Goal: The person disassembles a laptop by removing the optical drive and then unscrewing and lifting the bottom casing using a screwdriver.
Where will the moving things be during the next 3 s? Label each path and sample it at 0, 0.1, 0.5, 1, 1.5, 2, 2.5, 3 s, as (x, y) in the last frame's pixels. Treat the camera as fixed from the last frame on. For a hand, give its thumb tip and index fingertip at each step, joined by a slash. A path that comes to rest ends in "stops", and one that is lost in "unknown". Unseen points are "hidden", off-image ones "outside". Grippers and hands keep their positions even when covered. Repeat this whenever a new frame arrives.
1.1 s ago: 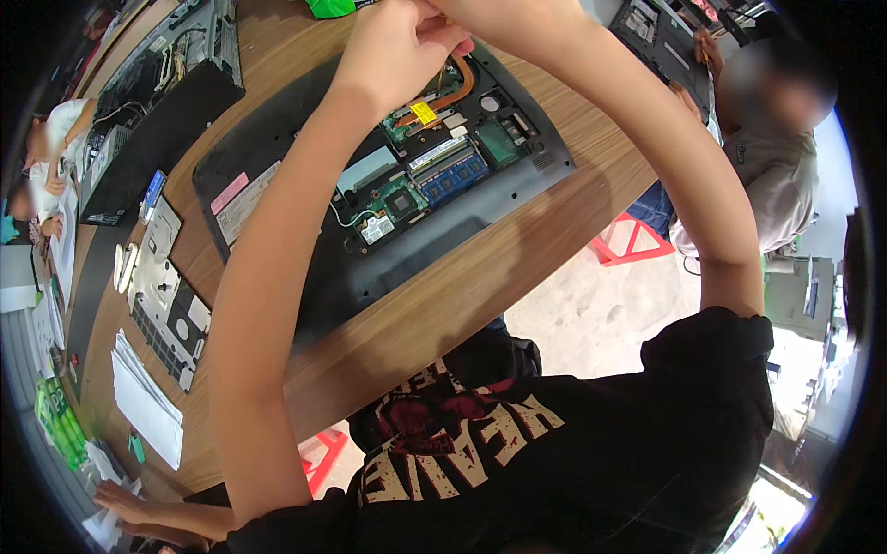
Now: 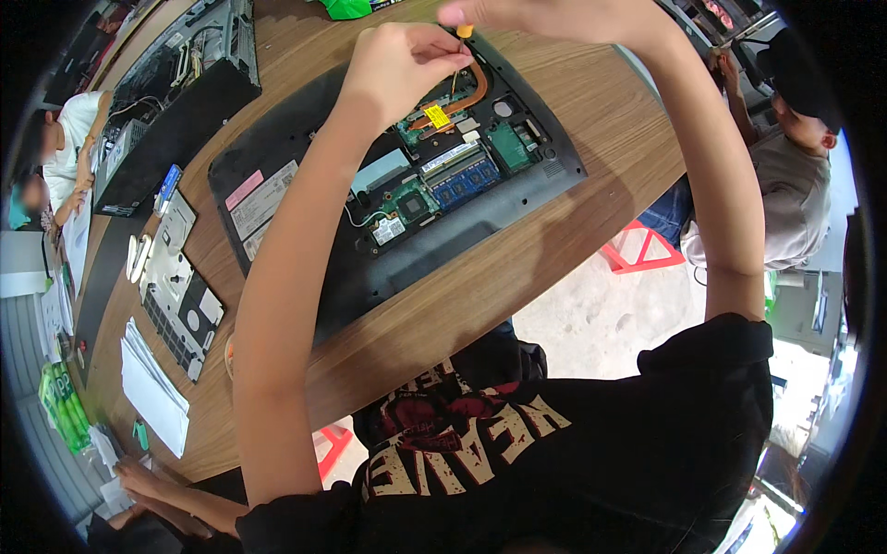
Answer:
left hand: (466, 60)/(464, 50) (472, 63)/(465, 53) (468, 72)/(462, 64) (457, 80)/(448, 72) (462, 91)/(456, 82) (454, 94)/(452, 83) (451, 96)/(446, 84) (444, 96)/(444, 85)
right hand: (465, 14)/outside (469, 2)/outside (498, 12)/(470, 3) outside outside (452, 10)/(444, 0) (436, 2)/outside (469, 7)/outside

